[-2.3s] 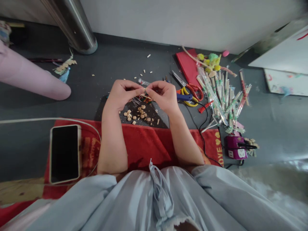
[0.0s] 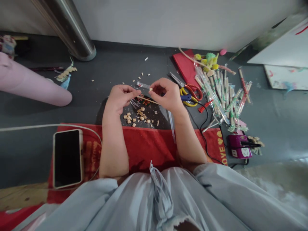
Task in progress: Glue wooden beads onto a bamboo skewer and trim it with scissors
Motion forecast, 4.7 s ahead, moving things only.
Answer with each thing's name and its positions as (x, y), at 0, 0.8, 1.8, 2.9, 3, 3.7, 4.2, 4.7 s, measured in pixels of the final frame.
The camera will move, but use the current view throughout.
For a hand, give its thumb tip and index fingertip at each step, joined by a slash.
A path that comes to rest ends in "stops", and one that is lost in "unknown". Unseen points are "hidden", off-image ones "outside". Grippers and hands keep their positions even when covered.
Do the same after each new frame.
small wooden bead piece: (140, 91) (139, 89) (127, 80) (143, 92) (144, 92) (143, 94) stops
small wooden bead: (151, 90) (148, 93) (150, 90) (146, 93) (146, 93) (145, 95) stops
left hand: (143, 91)/(135, 95) (139, 92)/(136, 92) (129, 76)/(122, 89) (146, 95)/(143, 94) (146, 95)/(143, 94) (145, 96)/(142, 94) (144, 97)/(142, 96) (145, 99)/(143, 97)
right hand: (148, 92)/(150, 91) (146, 95)/(148, 94) (149, 92)/(150, 92) (146, 94)/(144, 94) (145, 94)/(144, 94) (145, 94)/(145, 95) (146, 94)/(146, 98) (145, 96)/(142, 95)

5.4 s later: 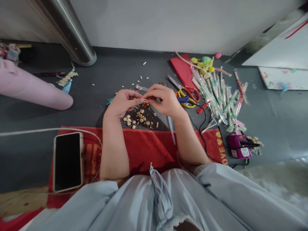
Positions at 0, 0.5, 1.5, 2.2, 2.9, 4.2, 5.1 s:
blue hot glue gun: (180, 99) (180, 99) (180, 99) (180, 99) (180, 99) (168, 97) (170, 93)
small wooden bead piece: (143, 99) (143, 99) (142, 97) (142, 97) (141, 96) (142, 95) (139, 92)
left hand: (148, 103)/(143, 101) (149, 102)/(143, 101) (145, 96)/(139, 98) (147, 100)/(143, 100) (145, 99)/(142, 99) (141, 96)/(141, 97) (140, 93)/(139, 94)
right hand: (145, 99)/(142, 100) (142, 102)/(143, 100) (144, 99)/(146, 99) (144, 99)/(143, 100) (142, 97)/(142, 98) (175, 100)/(170, 94) (176, 99)/(171, 90)

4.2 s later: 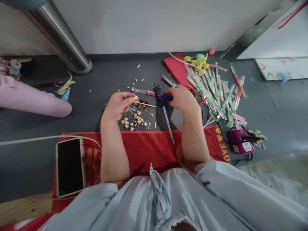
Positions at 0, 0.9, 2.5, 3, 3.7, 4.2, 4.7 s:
blue hot glue gun: (163, 98) (165, 93) (171, 93) (178, 79) (161, 81) (160, 82) (158, 84)
small wooden bead piece: (137, 98) (134, 95) (135, 97) (134, 96) (129, 92) stops
clear and red plastic wrapper: (144, 92) (144, 92) (152, 96) (146, 97) stops
left hand: (136, 99)/(136, 99) (135, 96)/(134, 97) (136, 98)/(137, 99) (135, 97)/(136, 98) (129, 93)/(130, 95) stops
right hand: (171, 100)/(166, 94) (171, 99)/(166, 91) (176, 100)/(172, 93) (178, 91)/(175, 83) (161, 89)/(159, 96) (160, 88)/(160, 99) (158, 90)/(159, 101)

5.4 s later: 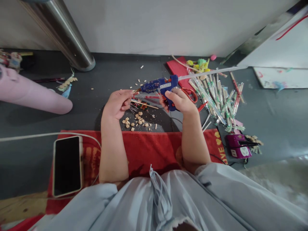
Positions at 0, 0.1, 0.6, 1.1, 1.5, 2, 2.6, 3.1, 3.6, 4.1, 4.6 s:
blue hot glue gun: (164, 86) (164, 86) (165, 86) (165, 86) (170, 85) (165, 92) (156, 97) (167, 100) stops
left hand: (136, 93)/(134, 94) (135, 93)/(134, 94) (136, 93)/(135, 94) (137, 93)/(135, 95) (136, 93)/(136, 94) (132, 91)/(133, 92) (129, 90)/(130, 91) stops
right hand: (163, 92)/(163, 103) (164, 92)/(163, 103) (164, 92)/(164, 102) (164, 92)/(163, 101) (167, 92)/(166, 101) (170, 99)/(165, 90) (167, 97)/(161, 90) (146, 90)/(145, 90) (140, 92)/(140, 93) (142, 91)/(140, 92) (144, 94)/(141, 95)

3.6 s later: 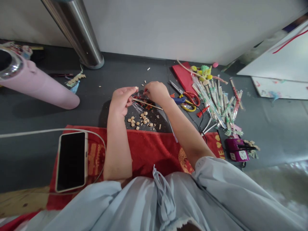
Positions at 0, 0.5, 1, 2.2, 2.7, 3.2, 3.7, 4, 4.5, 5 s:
small wooden bead piece: (137, 88) (137, 88) (137, 88) (137, 89) (141, 92) (143, 94) stops
left hand: (138, 89)/(137, 90) (137, 90)/(137, 90) (138, 89)/(138, 91) (137, 90)/(138, 91) (141, 93)/(141, 94) (143, 95)/(143, 97) (146, 97)/(144, 97) stops

